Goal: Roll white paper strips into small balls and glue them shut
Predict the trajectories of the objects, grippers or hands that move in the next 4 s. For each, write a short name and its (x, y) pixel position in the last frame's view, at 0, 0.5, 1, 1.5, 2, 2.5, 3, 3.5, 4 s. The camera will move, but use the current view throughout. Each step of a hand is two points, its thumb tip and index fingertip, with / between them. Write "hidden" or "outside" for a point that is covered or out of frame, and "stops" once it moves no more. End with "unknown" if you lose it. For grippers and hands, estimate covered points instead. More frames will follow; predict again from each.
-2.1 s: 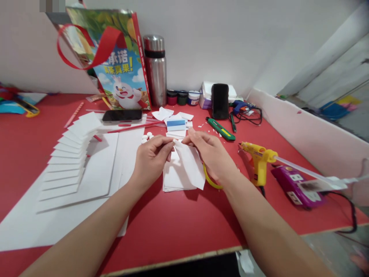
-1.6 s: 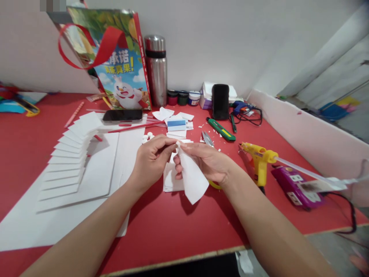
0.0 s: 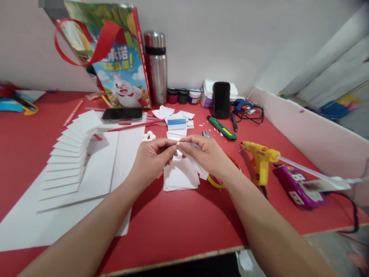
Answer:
white paper piece: (184, 151) (180, 146) (198, 162) (180, 144) (181, 138) (181, 145) (190, 164) (181, 142) (188, 158)
left hand: (180, 147)/(180, 147) (178, 145)/(178, 145) (178, 147)/(181, 147) (177, 144)/(177, 144) (177, 149)/(186, 140) (179, 148)/(184, 148) (177, 146)/(182, 145) (176, 145)/(179, 143) (173, 144)/(177, 143)
right hand: (180, 143)/(179, 148) (177, 144)/(180, 151) (181, 139)/(180, 153) (179, 145)/(178, 152) (183, 142)/(183, 151) (182, 148)/(180, 154) (185, 137)/(177, 145) (179, 142)/(175, 150) (187, 131)/(176, 152)

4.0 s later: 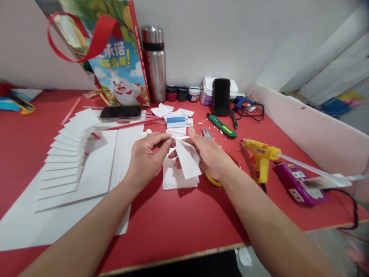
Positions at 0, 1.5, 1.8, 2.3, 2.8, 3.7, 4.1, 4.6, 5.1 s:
white paper piece: (187, 156) (178, 142) stops
left hand: (172, 142)/(175, 141) (175, 146)/(182, 143) (176, 147)/(186, 139) (175, 147)/(181, 146) (177, 146)/(185, 143) (174, 142)/(176, 143) (176, 143)/(179, 142) (179, 146)/(184, 143) (178, 145)/(184, 144)
right hand: (185, 129)/(175, 151) (178, 146)/(191, 158) (183, 142)/(197, 156) (178, 146)/(183, 158) (179, 145)/(178, 155) (177, 142)/(179, 142) (179, 142)/(179, 147) (182, 143)/(183, 148) (179, 144)/(180, 150)

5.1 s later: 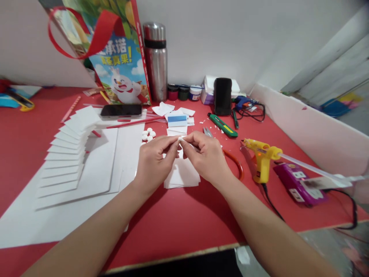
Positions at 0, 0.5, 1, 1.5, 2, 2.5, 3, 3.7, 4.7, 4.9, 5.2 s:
white paper piece: (180, 139) (184, 138) (181, 141) (182, 139) (183, 142) (182, 140) (190, 152) (180, 141) stops
right hand: (180, 143)/(181, 148) (183, 141)/(183, 149) (180, 141)/(183, 148) (183, 144)/(185, 149) (185, 145)/(185, 150) (181, 142)/(185, 149) (192, 126)/(184, 137) (183, 139)/(187, 151) (183, 143)/(185, 154) (182, 140)/(182, 152) (184, 142)/(184, 151)

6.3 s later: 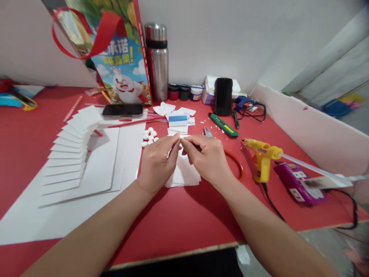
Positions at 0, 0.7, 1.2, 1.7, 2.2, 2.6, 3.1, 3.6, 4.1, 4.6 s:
white paper piece: (182, 137) (181, 140) (188, 144) (182, 139) (182, 135) (182, 135) (183, 138) (182, 138) (190, 141) (181, 139)
right hand: (183, 141)/(181, 151) (183, 137)/(188, 148) (185, 136)/(182, 144) (184, 142)/(191, 154) (184, 140)/(185, 152) (184, 139)/(187, 154) (184, 141)/(184, 151) (183, 140)/(182, 148) (193, 125)/(183, 143) (183, 140)/(179, 147)

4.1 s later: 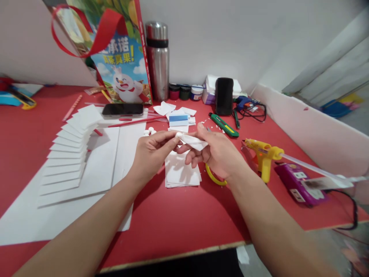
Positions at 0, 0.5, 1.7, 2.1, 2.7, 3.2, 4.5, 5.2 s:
white paper piece: (191, 141) (182, 139) (184, 141) (187, 142) (179, 138) (185, 143) (182, 140) (180, 138)
left hand: (180, 139)/(183, 136) (181, 141)/(185, 137) (183, 144)/(191, 140) (180, 140)/(183, 138) (180, 138)/(182, 139) (180, 141)/(186, 137) (181, 143)/(185, 140) (182, 140)/(184, 140)
right hand: (194, 124)/(184, 143) (184, 140)/(180, 147) (182, 144)/(186, 155) (192, 127)/(182, 132) (184, 140)/(186, 147) (186, 134)/(180, 143) (187, 143)/(184, 154) (184, 142)/(185, 151)

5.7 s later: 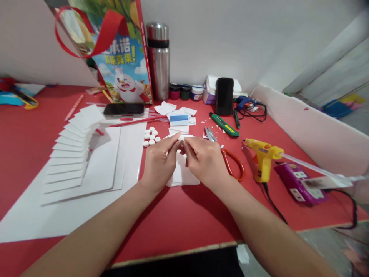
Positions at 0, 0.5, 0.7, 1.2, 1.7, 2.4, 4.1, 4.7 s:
white paper piece: (181, 138) (184, 140) (183, 138) (183, 141) (188, 149) (186, 148) (182, 139) (181, 135)
yellow hot glue gun: (265, 153) (265, 153) (265, 153) (265, 153) (265, 153) (265, 153) (265, 153) (284, 146)
left hand: (181, 143)/(187, 135) (184, 143)/(187, 140) (184, 143)/(184, 140) (185, 146)/(185, 143) (189, 148)/(187, 150) (190, 149)/(191, 147) (184, 138)/(182, 138) (181, 138)/(181, 138)
right hand: (185, 144)/(183, 154) (188, 142)/(186, 150) (187, 142)/(185, 148) (187, 144)/(186, 150) (190, 149)/(193, 155) (187, 148)/(190, 154) (262, 182)/(271, 185) (261, 150)/(258, 156)

